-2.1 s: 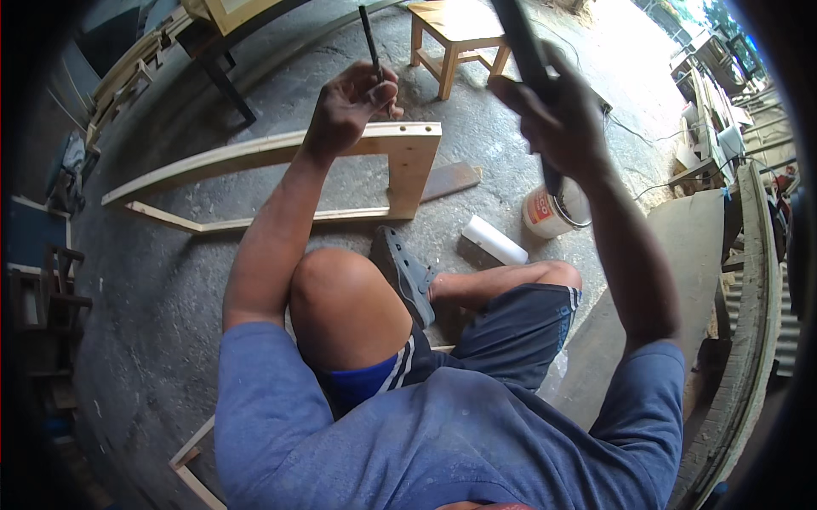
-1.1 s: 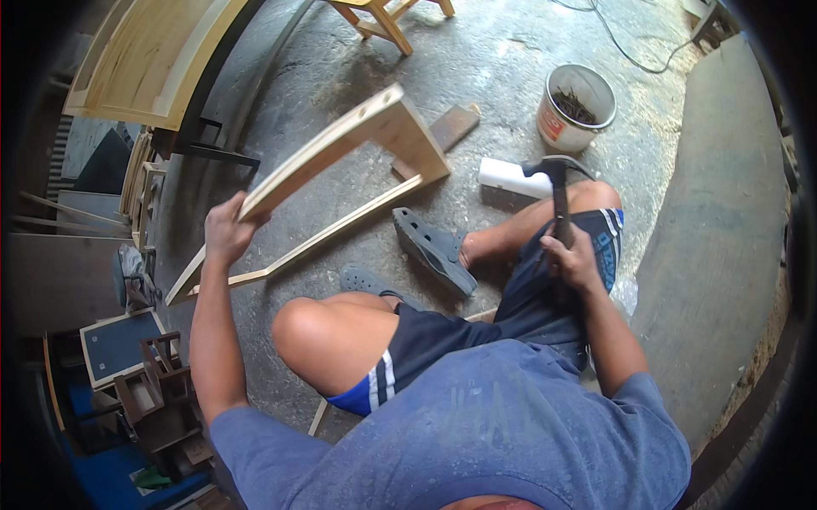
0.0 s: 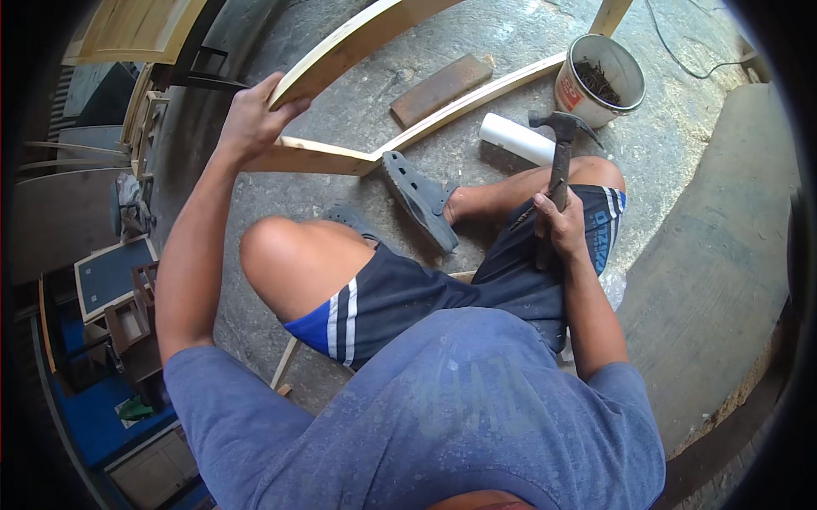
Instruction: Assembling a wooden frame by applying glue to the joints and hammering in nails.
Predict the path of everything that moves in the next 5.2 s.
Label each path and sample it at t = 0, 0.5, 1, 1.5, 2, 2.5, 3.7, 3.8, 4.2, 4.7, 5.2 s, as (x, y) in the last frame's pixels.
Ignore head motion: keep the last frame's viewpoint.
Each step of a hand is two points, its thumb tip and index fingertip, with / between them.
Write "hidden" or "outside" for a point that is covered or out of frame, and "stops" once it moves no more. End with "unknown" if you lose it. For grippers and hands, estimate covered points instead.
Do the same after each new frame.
light wooden frame: (313, 158) (382, 89) (381, 88) (386, 93) stops
claw hammer: (559, 172) (556, 145) outside outside outside outside outside hidden outside (459, 9) (454, 4)
thin metal nail punch: hidden hidden hidden outside outside outside outside outside outside outside (291, 3)
left hand: (311, 102)/(297, 87) (419, 1)/outside outside (341, 24)/(346, 15) (336, 19)/(341, 12) (342, 15)/(346, 6) (340, 16)/(345, 9) (341, 16)/(344, 9) (340, 16)/(344, 9) (304, 18)/(303, 8) (314, 34)/(317, 27)
right hand: (537, 196)/(542, 199) (527, 174)/(532, 177) outside outside outside unknown

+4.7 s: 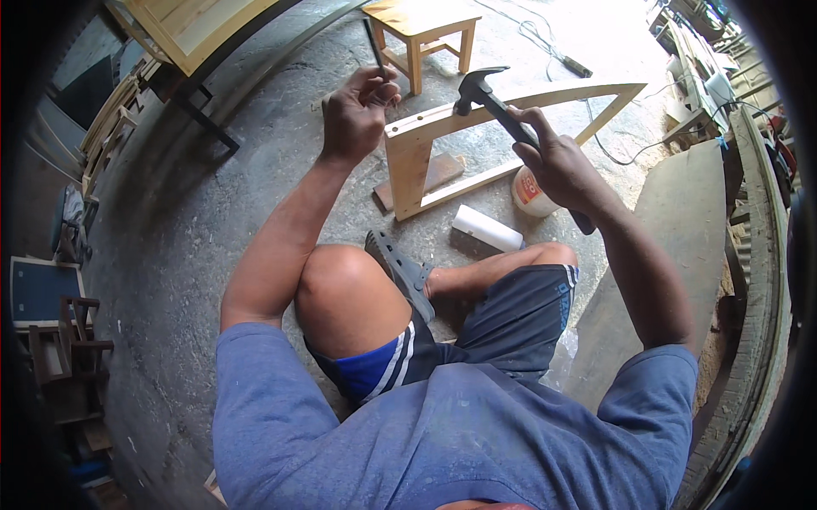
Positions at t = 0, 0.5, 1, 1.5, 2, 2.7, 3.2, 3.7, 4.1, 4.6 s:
light wooden frame: (407, 172) (407, 172) (407, 172) (407, 172) (407, 172) (407, 172) (407, 172) (407, 172) (412, 185) (397, 121)
claw hammer: (508, 121) (504, 117) (540, 53) (493, 49) (525, 44) (540, 42) (546, 38) (599, 92) (596, 264) (569, 290)
thin metal nail punch: (374, 48) (382, 70) (394, 77) (397, 78) (387, 71) (392, 81) (391, 80) (557, 124) (566, 272) (561, 323)
left hand: (390, 86)/(391, 77) (391, 103)/(395, 99) (398, 102)/(398, 97) (397, 100)/(397, 95) (387, 102)/(392, 98) (391, 105)/(395, 102) (394, 103)/(393, 99) (475, 149)/(478, 101) (417, 165)/(440, 123) (421, 31)/(411, 5)
right hand: (520, 145)/(518, 120) (518, 139)/(515, 111) (520, 60)/(524, 31) (523, 18)/outside (539, 52)/(532, 22) (557, 63)/(559, 37) (510, 59)/(502, 30) (568, 86)/(579, 74) (588, 273)/(598, 268) (565, 297)/(579, 284)

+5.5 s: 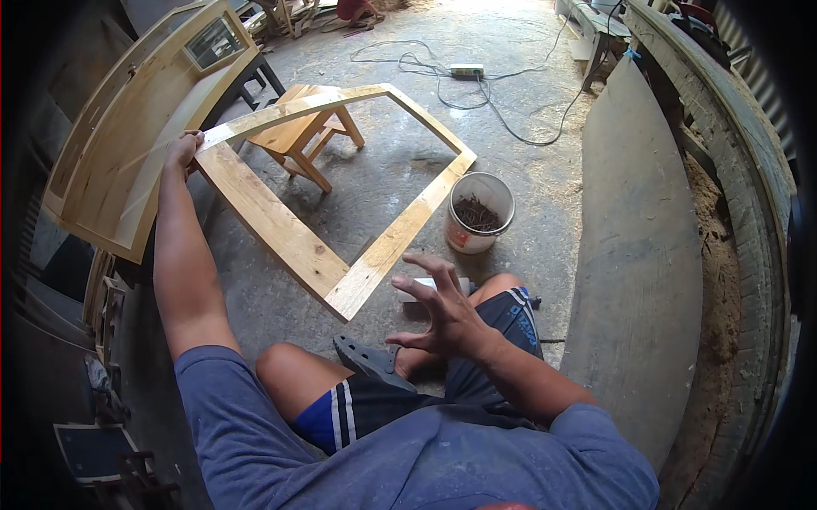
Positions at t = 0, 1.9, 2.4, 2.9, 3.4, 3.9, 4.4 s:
light wooden frame: (271, 223) (533, 102) (284, 365) (275, 363) (271, 368) stops
right hand: (396, 346)/(389, 284) (724, 260)/(713, 198) (441, 256)/(406, 251) (455, 223)/(407, 234) (455, 222)/(404, 236) (453, 233)/(396, 239) (459, 256)/(423, 233)

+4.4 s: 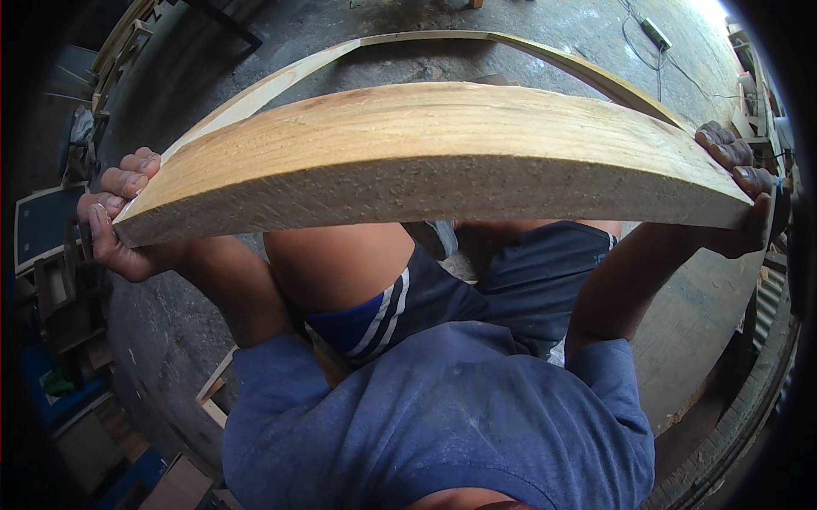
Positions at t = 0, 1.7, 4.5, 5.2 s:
white bucket of nails: (609, 136) (609, 136) (556, 42) (551, 20)
right hand: (747, 232)/(766, 199) (649, 151)/(652, 143) (583, 47)/(588, 56) (563, 278)/(579, 274)

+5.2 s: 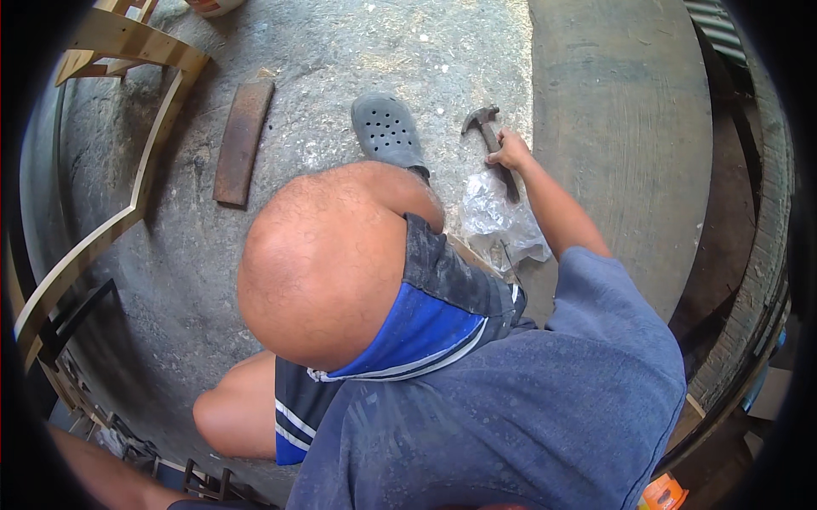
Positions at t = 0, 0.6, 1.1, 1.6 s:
claw hammer: (494, 147) (491, 116) outside hidden
right hand: (490, 163)/(502, 142) (494, 131)/(500, 116) (345, 10)/outside unknown

